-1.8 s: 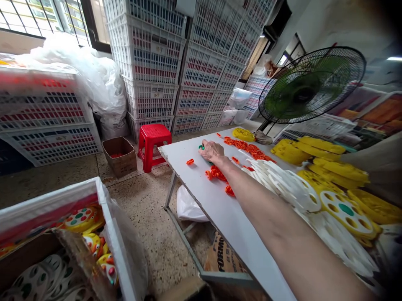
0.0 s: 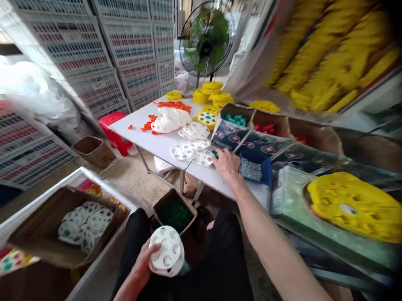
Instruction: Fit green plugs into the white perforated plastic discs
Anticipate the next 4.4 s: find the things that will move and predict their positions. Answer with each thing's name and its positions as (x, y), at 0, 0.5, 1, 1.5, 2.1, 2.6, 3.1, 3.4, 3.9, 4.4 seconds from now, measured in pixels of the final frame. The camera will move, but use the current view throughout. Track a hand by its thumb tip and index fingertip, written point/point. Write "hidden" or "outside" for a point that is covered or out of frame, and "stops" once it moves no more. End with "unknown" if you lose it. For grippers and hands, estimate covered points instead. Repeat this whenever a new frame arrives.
stack of white perforated discs: (166, 251) (160, 287) outside outside (21, 251) (157, 180) (170, 178) (171, 178) (167, 185) (171, 188)
green plug: hidden hidden hidden hidden hidden hidden (221, 168) (202, 174) (201, 186) (195, 184)
left hand: (162, 246)/(162, 235) (147, 281)/(152, 260) outside/(101, 280) outside outside/(4, 203) (158, 172)/(162, 161) (164, 169)/(169, 164) (166, 167)/(173, 163) (162, 173)/(170, 169) (168, 176)/(175, 172)
right hand: (213, 156)/(215, 155) (187, 219)/(184, 219) outside outside (195, 228)/(191, 226) (225, 180)/(225, 177) (221, 173)/(222, 172) (208, 170)/(206, 171) (198, 176)/(197, 184) (184, 180)/(188, 174)

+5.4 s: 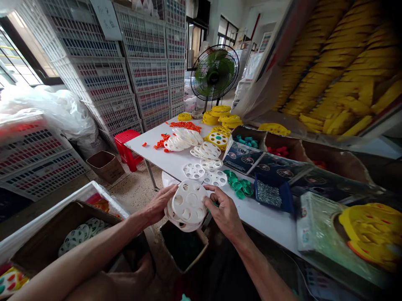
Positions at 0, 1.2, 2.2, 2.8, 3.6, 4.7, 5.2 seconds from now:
stack of white perforated discs: (187, 208) (186, 198) (187, 199) (185, 199) (185, 200) hidden (146, 231)
green plug: (215, 201) (215, 207) (213, 201) (201, 201) (196, 202) (183, 194) hidden
white perforated disc: (190, 201) (190, 196) (191, 197) (189, 198) (189, 202) (174, 198) (45, 257)
left hand: (179, 187)/(186, 191) (180, 188)/(182, 180) (181, 190)/(182, 179) (183, 192)/(183, 182) (184, 195)/(183, 184) unknown
right hand: (204, 196)/(202, 190) (213, 197)/(215, 202) (213, 202)/(213, 193) (203, 200)/(204, 195) (197, 202)/(199, 196) (179, 191)/(184, 179) (124, 201)/(123, 194)

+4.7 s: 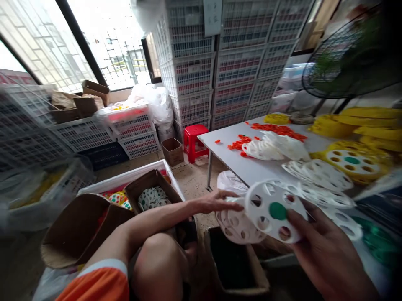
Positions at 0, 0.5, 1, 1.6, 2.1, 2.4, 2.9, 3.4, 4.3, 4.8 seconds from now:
stack of white perforated discs: hidden (212, 222) (272, 212) (273, 218) stops
white perforated disc: (276, 211) (150, 198) hidden hidden hidden hidden hidden hidden hidden hidden
green plug: hidden hidden hidden hidden hidden hidden hidden hidden (397, 232) (363, 224)
right hand: (279, 205)/(281, 193) (202, 185)/(201, 178) outside/(383, 239) (392, 244)/(383, 247) outside outside (397, 241)/(401, 248) (400, 239)/outside outside/(382, 224) (365, 232)/(360, 217)

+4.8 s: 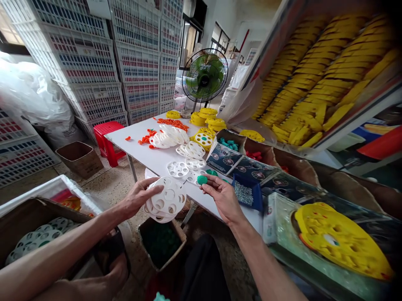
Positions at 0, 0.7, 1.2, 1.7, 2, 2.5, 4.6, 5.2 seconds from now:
stack of white perforated discs: (165, 199) (165, 200) (167, 200) (168, 200) (168, 201) (167, 202) (152, 195) (160, 197)
green plug: (202, 180) (194, 194) (182, 201) (175, 200) (175, 200) (174, 200) hidden hidden
left hand: (164, 187)/(167, 181) (164, 187)/(167, 181) (166, 189)/(168, 185) (169, 191)/(172, 186) (170, 192)/(172, 186) (169, 192)/(171, 186) (148, 179)/(155, 185) (159, 181)/(163, 181)
right hand: (202, 184)/(202, 176) (196, 193)/(193, 188) (183, 201)/(181, 196) (179, 200)/(177, 195) (177, 199)/(177, 197) (176, 199)/(183, 186) (111, 189)/(107, 186) (219, 196)/(217, 195)

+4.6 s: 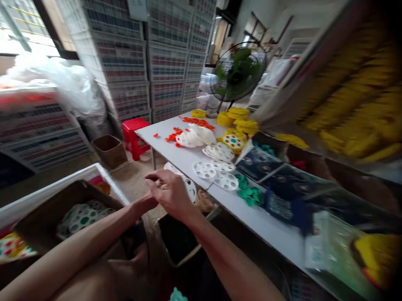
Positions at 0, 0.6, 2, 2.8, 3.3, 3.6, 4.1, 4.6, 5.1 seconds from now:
stack of white perforated discs: (185, 190) (192, 193) stops
green plug: hidden hidden (221, 198) (218, 196) (220, 196) (213, 197) (200, 194) stops
left hand: (183, 174)/(187, 180) (194, 177)/(194, 178) (193, 177)/(195, 178) (193, 178)/(195, 179) (194, 178)/(195, 178) (194, 178)/(195, 179) (195, 178)/(196, 178) (198, 182)/(199, 180) (198, 182)/(199, 182)
right hand: (153, 178)/(149, 175) (253, 203)/(250, 201) (226, 200)/(223, 195) (219, 199)/(217, 189) (221, 198)/(221, 189) (214, 196)/(215, 191) (203, 193)/(203, 190) (201, 194)/(200, 192) (200, 193)/(208, 184)

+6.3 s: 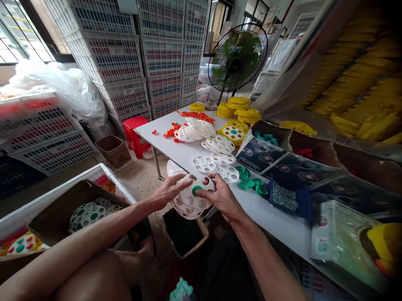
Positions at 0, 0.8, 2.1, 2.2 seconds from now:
stack of white perforated discs: (190, 199) (188, 203) (185, 205) (185, 205)
green plug: (197, 191) (197, 194) (74, 195) (68, 215)
white perforated disc: (197, 191) (197, 195) (74, 195) (68, 215)
right hand: (195, 190)/(206, 181) (196, 196)/(198, 180) (78, 185)/(93, 166) (98, 184)/(101, 170)

